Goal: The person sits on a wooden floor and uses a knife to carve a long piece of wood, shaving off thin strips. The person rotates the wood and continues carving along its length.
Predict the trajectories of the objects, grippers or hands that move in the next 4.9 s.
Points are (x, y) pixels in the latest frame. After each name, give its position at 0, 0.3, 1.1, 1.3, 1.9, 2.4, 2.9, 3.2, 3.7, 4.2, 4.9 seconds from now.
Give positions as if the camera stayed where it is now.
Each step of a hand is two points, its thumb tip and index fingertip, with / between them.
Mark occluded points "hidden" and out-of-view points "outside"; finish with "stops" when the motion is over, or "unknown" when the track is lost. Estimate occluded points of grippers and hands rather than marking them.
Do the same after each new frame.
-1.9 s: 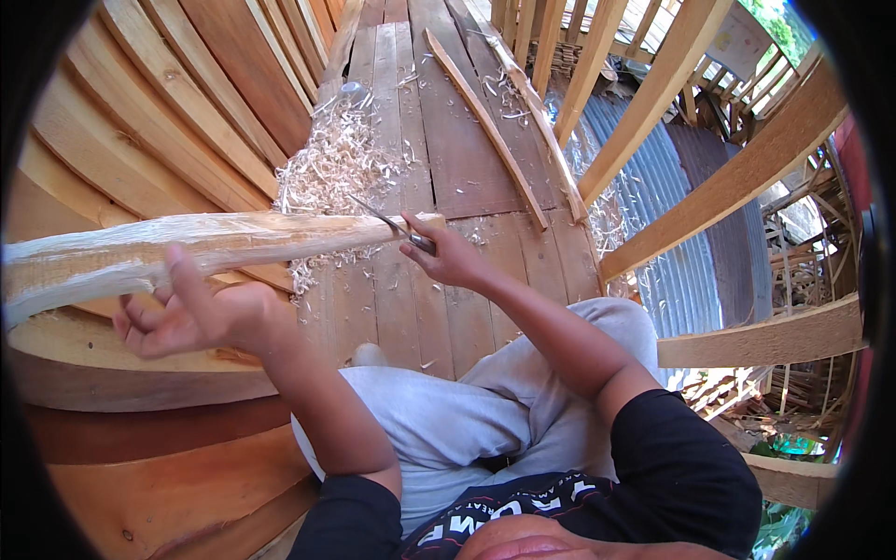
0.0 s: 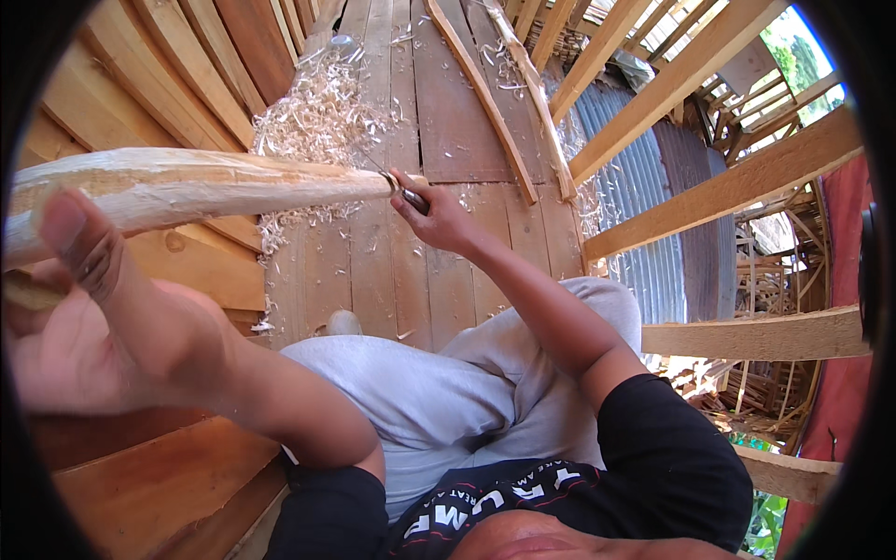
long pale carved wooden stick: (238, 183) (185, 186) (173, 64) (176, 52) (210, 170) (278, 178) (291, 203) (302, 201) (287, 218) (297, 211) (283, 215)
carving knife: (396, 186) (394, 186) (428, 175) (436, 176) (408, 179) (418, 186) (398, 193) (427, 187) (404, 194) (409, 189) (418, 192)
right hand: (394, 204)/(396, 174) (393, 202)/(395, 175) (418, 172)/(427, 203) (429, 169)/(433, 202) (429, 180)/(426, 197) (442, 182)/(440, 206) (437, 182)/(438, 204) (444, 191)/(445, 205) (435, 187)/(437, 205) (448, 184)/(448, 203) (440, 189)/(440, 202)

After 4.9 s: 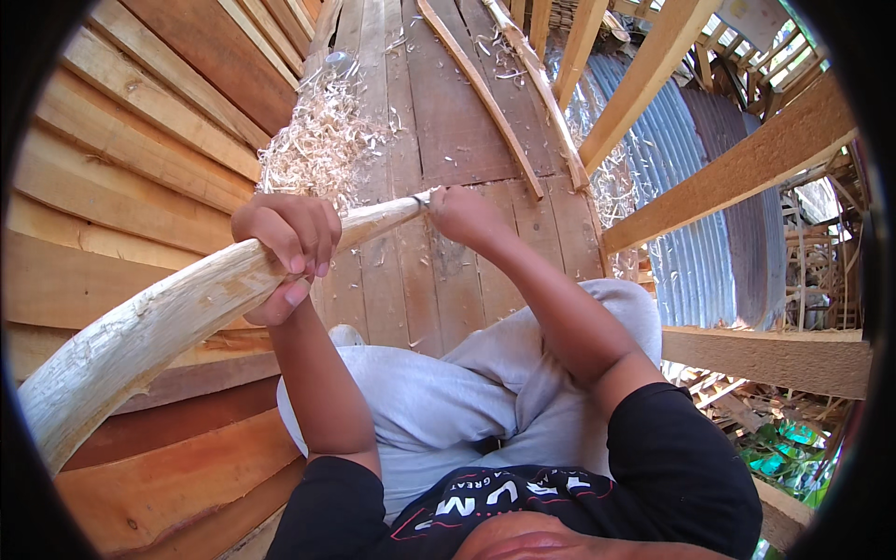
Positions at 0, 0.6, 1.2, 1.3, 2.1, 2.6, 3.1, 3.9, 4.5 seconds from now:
long pale carved wooden stick: (227, 281) (236, 275) (227, 291) (231, 286) (213, 304) (230, 285) (217, 291) (201, 244) (184, 218)
carving knife: (421, 202) (448, 194) (434, 199) (437, 199) (389, 207) (447, 190) (439, 198) hidden hidden
left hand: (310, 289)/(288, 264) (315, 286)/(301, 263) (309, 300)/(289, 273) (316, 299)/(296, 271) (300, 312)/(284, 284) (301, 303)/(279, 275) (296, 302)/(272, 277) (302, 269)/(308, 192) (304, 162)/(281, 179)
right hand: (441, 198)/(447, 209) (458, 198)/(457, 206) (463, 204)/(462, 209) (462, 203)/(461, 207) (433, 202)/(438, 212) (451, 192)/(457, 204) (456, 195)/(462, 206) (474, 204)/(478, 204) (454, 199)/(463, 214)

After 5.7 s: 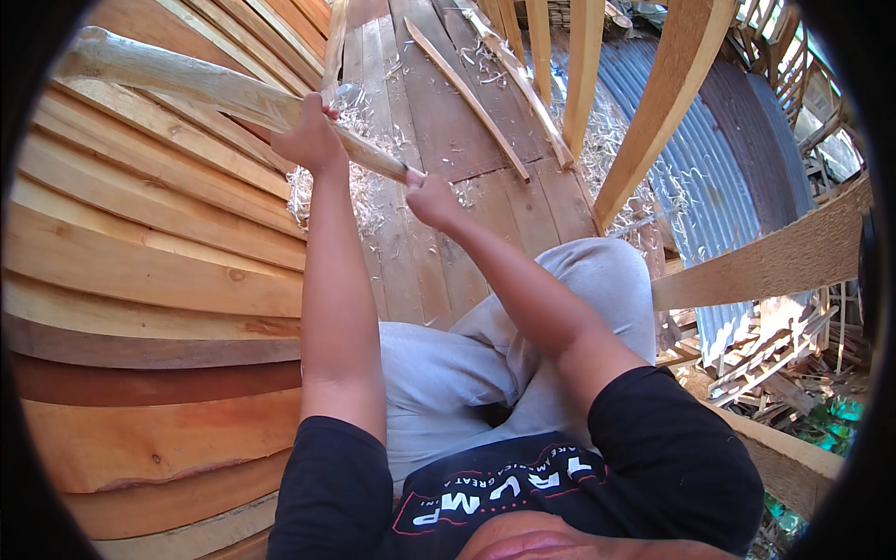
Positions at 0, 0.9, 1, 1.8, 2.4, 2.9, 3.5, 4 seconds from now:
long pale carved wooden stick: (259, 102) (266, 98) (263, 96) (273, 94) (265, 128) (265, 125) (272, 134) (262, 151)
carving knife: (407, 171) (442, 189) (441, 187) (442, 190) (438, 190) (443, 199) stops
left hand: (314, 100)/(306, 103) (323, 91)/(308, 93) (322, 92)/(308, 95) (331, 92)/(310, 91) (323, 115)/(302, 115) (329, 115)/(300, 118) (340, 124)/(304, 127) (322, 129)/(308, 138)
right hand: (411, 176)/(421, 191) (440, 187)/(446, 213) (438, 186)/(445, 213) (443, 200)/(446, 217) (442, 200)/(446, 216) (453, 215)/(459, 232) (445, 199)/(452, 208) (448, 211)/(455, 220)

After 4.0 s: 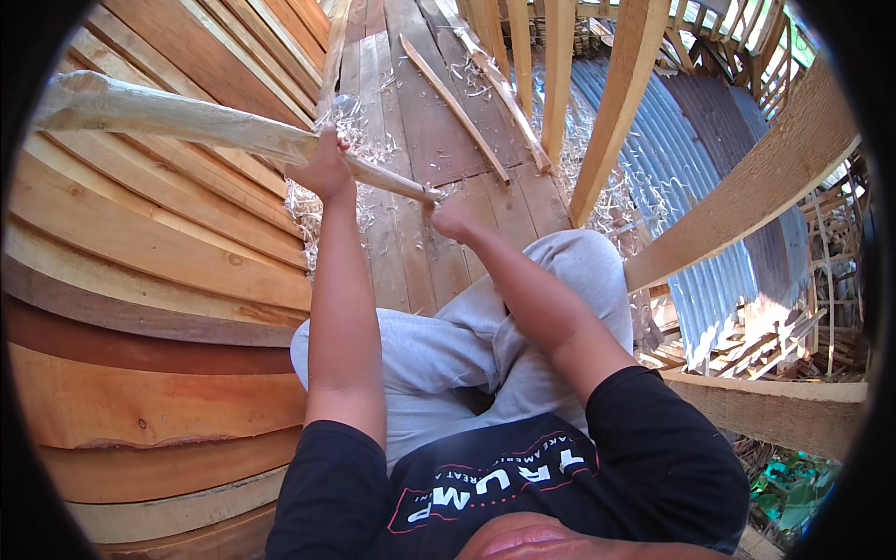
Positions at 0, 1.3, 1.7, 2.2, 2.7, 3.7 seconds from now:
long pale carved wooden stick: (273, 139) (262, 153) (253, 202) (252, 207) stops
carving knife: (430, 197) (426, 191) (441, 183) (391, 196) (394, 199) (403, 201)
left hand: (328, 124)/(314, 131) (315, 139)/(297, 140) (291, 179)/(280, 187) (284, 180)/(279, 186) (281, 182)/(273, 187) (284, 189)/(275, 195)
right hand: (435, 210)/(442, 220) (432, 203)/(441, 203) (444, 205)/(450, 201) (422, 189)/(432, 206) (421, 194)/(430, 209) (423, 202)/(431, 209)

